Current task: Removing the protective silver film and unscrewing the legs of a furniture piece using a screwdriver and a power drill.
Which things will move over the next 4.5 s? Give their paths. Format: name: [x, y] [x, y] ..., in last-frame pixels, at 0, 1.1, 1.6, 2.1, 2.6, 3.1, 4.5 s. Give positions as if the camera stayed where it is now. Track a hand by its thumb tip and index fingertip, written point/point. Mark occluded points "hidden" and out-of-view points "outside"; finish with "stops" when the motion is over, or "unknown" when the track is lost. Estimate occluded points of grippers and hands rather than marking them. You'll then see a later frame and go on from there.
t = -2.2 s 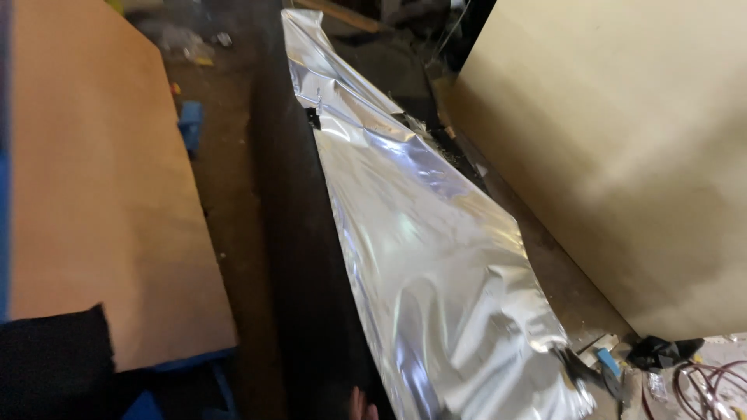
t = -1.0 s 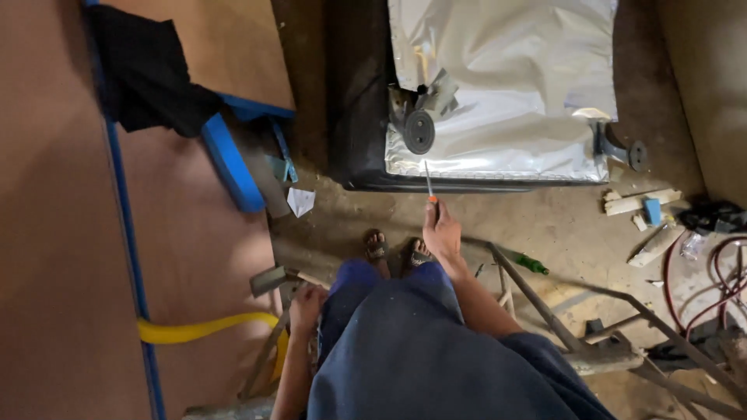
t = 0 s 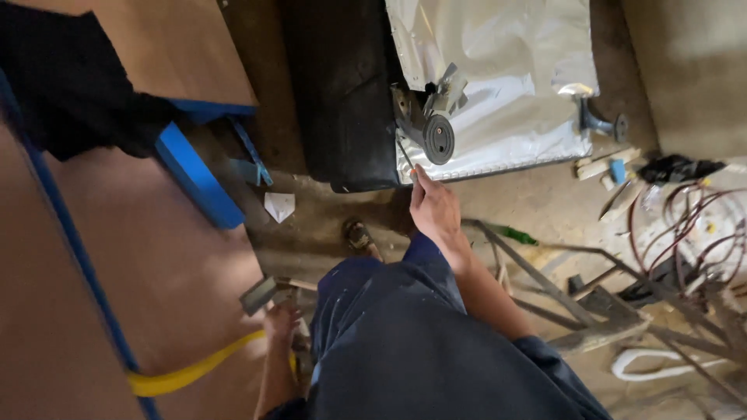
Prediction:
screwdriver with orange and black handle: [414, 170] [389, 168] [396, 161] [378, 167] [364, 157] [401, 172] [392, 184]
left hand: [289, 295]/[292, 298] [196, 204]/[201, 208] [204, 248]/[204, 258] [198, 189]/[200, 197] [142, 279]/[141, 288] [202, 232]/[207, 241] [184, 229]/[187, 234]
right hand: [416, 182]/[413, 165] [371, 186]/[391, 163] [390, 173]/[399, 159] [367, 175]/[387, 165] [367, 157]/[342, 155] [398, 178]/[408, 168] [386, 186]/[400, 181]

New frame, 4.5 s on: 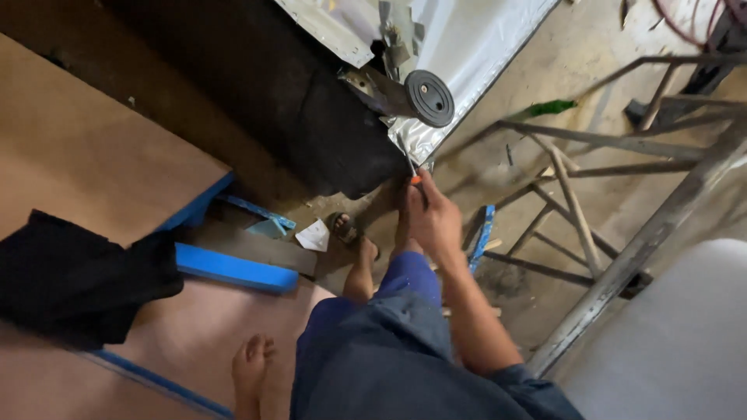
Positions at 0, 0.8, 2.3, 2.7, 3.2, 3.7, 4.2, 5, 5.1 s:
screwdriver with orange and black handle: [416, 180] [415, 185] [438, 188] [421, 192] [448, 196] [442, 197] [437, 202] [456, 170] [448, 170]
left hand: [261, 337]/[266, 336] [281, 296]/[283, 294] [291, 348]/[298, 354] [290, 314]/[290, 321] [288, 329]/[295, 337] [281, 322]/[287, 327] [390, 112]/[380, 102] [464, 75]/[442, 85] [463, 74]/[440, 86]
right hand: [412, 188]/[420, 169] [412, 187]/[407, 200] [440, 198]/[439, 175] [418, 198]/[422, 179] [448, 206]/[450, 183] [439, 200]/[439, 196] [435, 211]/[429, 218] [455, 183]/[452, 181] [446, 182]/[444, 187]

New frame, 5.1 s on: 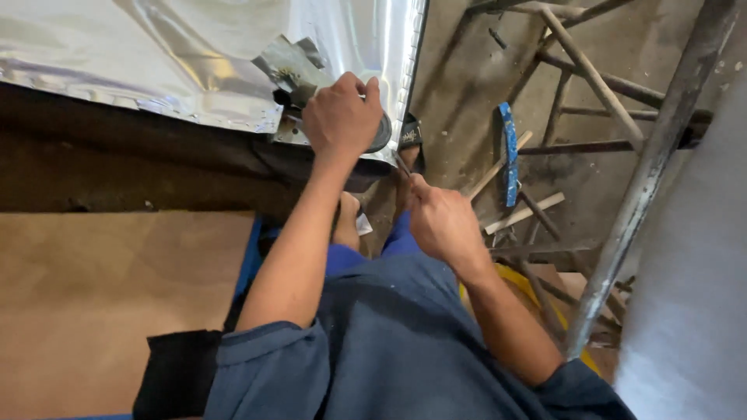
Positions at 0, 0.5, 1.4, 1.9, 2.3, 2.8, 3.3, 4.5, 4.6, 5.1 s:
screwdriver with orange and black handle: [411, 180] [387, 196] [389, 178] [412, 168] [405, 159] [408, 171] [422, 146] [401, 149] [398, 150] [427, 138]
right hand: [415, 195]/[417, 195] [385, 205]/[400, 182] [385, 188]/[396, 174] [416, 185]/[418, 161] [398, 190]/[407, 162] [416, 182]/[413, 170] [424, 161]/[423, 141] [398, 168]/[407, 139] [400, 161]/[410, 140] [427, 151]/[428, 130]

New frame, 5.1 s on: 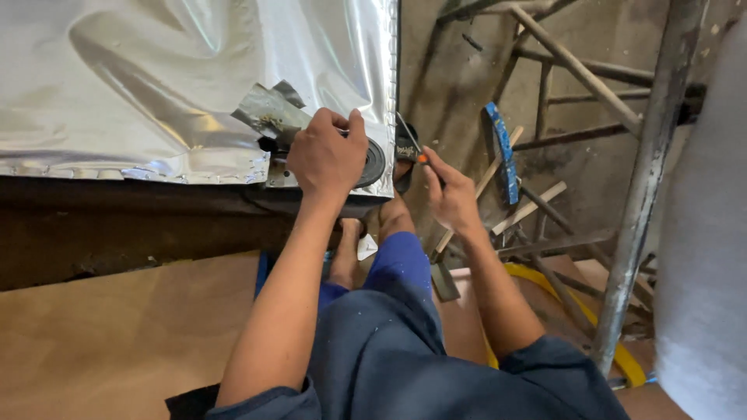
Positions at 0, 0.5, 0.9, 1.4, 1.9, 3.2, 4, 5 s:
screwdriver with orange and black handle: [423, 157] [411, 169] [411, 170] [405, 173] [406, 168] [420, 144] [401, 158] [419, 130]
right hand: [425, 170]/[423, 149] [412, 194]/[411, 171] [414, 195]/[410, 173] [406, 179]/[409, 166] [408, 171]/[400, 182] [425, 159]/[419, 141] [403, 170]/[406, 149] [423, 142]/[418, 127]

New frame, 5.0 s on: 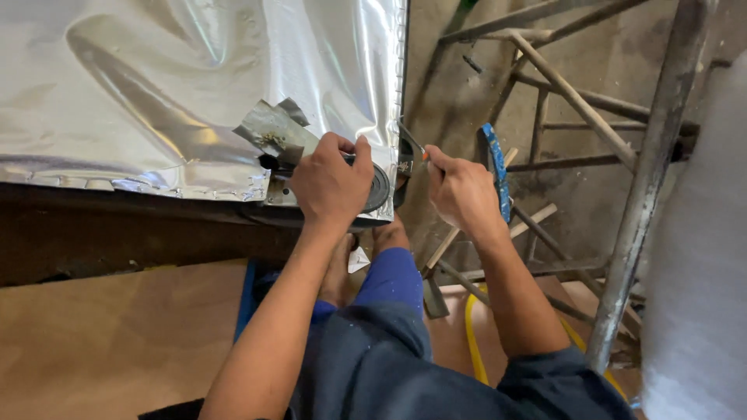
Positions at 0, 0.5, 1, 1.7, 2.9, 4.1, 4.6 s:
screwdriver with orange and black handle: [425, 154] [399, 165] [423, 148] [401, 153] [497, 159] [428, 122] [403, 138]
right hand: [429, 166]/[423, 151] [403, 174]/[405, 155] [427, 160]/[426, 138] [406, 158]/[400, 143] [491, 157]/[474, 157] [437, 151]/[427, 123] [391, 152]/[401, 144]

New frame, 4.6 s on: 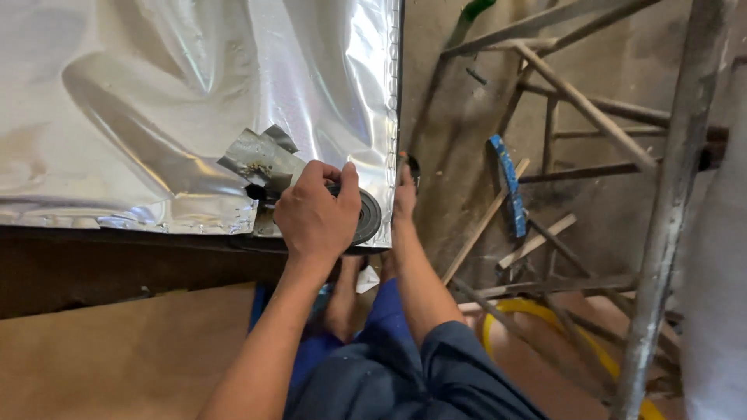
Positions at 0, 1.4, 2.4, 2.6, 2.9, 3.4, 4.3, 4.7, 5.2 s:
screwdriver with orange and black handle: [404, 160] [414, 134] [414, 107] [408, 103] [411, 106] [405, 126] [480, 169] [533, 117] [471, 99]
left hand: [346, 169]/[338, 184] [348, 170]/[341, 186] [348, 166]/[342, 184] [349, 167]/[343, 185] [349, 168]/[342, 186] [345, 167]/[340, 184] [337, 182]/[333, 186] [345, 178]/[337, 173] [398, 141]/[389, 115]
right hand: [392, 174]/[402, 165] [418, 166]/[416, 131] [422, 126]/[415, 105] [413, 129]/[409, 104] [425, 136]/[417, 108] [406, 141]/[412, 120] [484, 175]/[488, 194] [535, 120]/[538, 147] [479, 103]/[479, 124]

